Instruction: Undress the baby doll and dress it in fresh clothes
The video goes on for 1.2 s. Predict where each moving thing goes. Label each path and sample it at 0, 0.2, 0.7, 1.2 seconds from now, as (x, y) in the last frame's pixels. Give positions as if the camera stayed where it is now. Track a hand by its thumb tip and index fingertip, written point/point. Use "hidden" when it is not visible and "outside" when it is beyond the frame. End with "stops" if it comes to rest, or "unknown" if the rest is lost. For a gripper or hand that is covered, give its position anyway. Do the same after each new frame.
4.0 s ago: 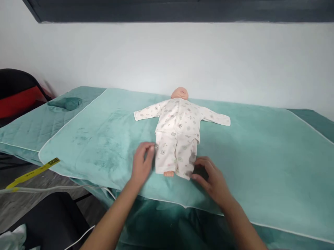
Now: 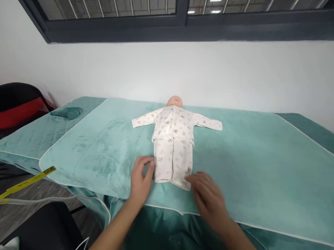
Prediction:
white bear-print baby shirt: (174, 124) (174, 124) (174, 121) (175, 116)
white bear-print baby pants: (173, 162) (173, 162) (174, 162) (175, 155)
left hand: (153, 162)/(155, 159) (153, 140)/(151, 132) (158, 131)/(161, 129) (167, 124)/(165, 117)
right hand: (194, 185)/(184, 177) (196, 145)/(197, 137) (186, 129)/(190, 126) unknown

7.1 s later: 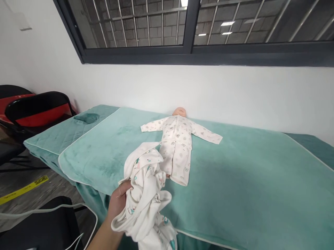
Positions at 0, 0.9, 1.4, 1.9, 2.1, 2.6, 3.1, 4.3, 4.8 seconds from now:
bundle of white teal-print baby clothes: (146, 197) (151, 201) (149, 188) (215, 155) (215, 165) (222, 161) (239, 157) (213, 139) (213, 139)
left hand: (136, 179)/(137, 169) (147, 179)/(147, 166) (141, 188)/(141, 180) (141, 183)/(143, 176) (144, 186)/(145, 180) (157, 164)/(159, 162) unknown

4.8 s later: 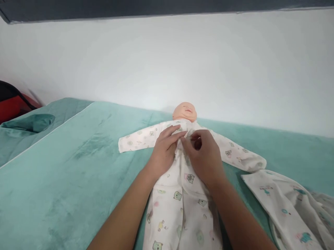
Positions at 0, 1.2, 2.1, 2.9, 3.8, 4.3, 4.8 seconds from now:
white bear-print baby shirt: (183, 156) (188, 158) (186, 156) (189, 156) (193, 149) (213, 151) (227, 167)
left hand: (175, 141)/(188, 135) (184, 150)/(191, 151) (185, 155)/(189, 154) (186, 156)/(189, 155) (182, 152)/(180, 153) (133, 136)/(131, 131) (144, 134)/(147, 126)
right hand: (185, 139)/(192, 140) (198, 135)/(201, 140) (189, 160)/(198, 167) (192, 156)/(201, 161) (205, 141)/(212, 148) unknown

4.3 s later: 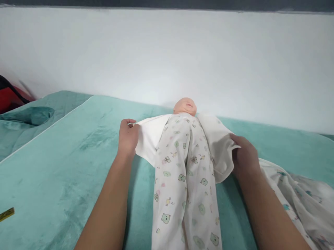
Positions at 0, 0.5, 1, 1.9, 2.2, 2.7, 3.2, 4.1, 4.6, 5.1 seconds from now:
baby doll: (185, 139) (185, 139) (184, 139) (197, 134) (191, 138) (187, 136) (187, 136) (179, 134) (172, 128) (170, 133)
white bear-print baby shirt: (213, 141) (225, 154) (154, 138) (160, 142) (157, 144) (155, 145) (220, 156) (223, 159) (222, 153) (222, 156)
left hand: (138, 128)/(136, 123) (149, 126)/(151, 119) (149, 121)/(150, 117) (146, 124)/(151, 118) (148, 123)/(154, 117) (145, 126)/(150, 123) (154, 128)/(161, 115) (215, 135)/(214, 133) (201, 121)/(203, 120) (205, 128)/(206, 125)

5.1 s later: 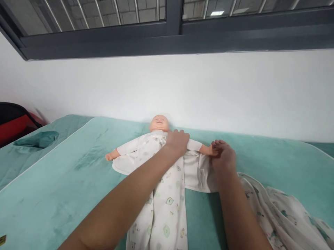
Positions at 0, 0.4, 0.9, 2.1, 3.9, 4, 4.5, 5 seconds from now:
white bear-print baby pants: (159, 201) (158, 194) (154, 196) (155, 232) outside outside outside outside
left hand: (183, 145)/(185, 141) (160, 145)/(158, 139) (154, 150)/(149, 147) (144, 194)/(139, 178) outside/(144, 248) outside/(145, 248) outside outside

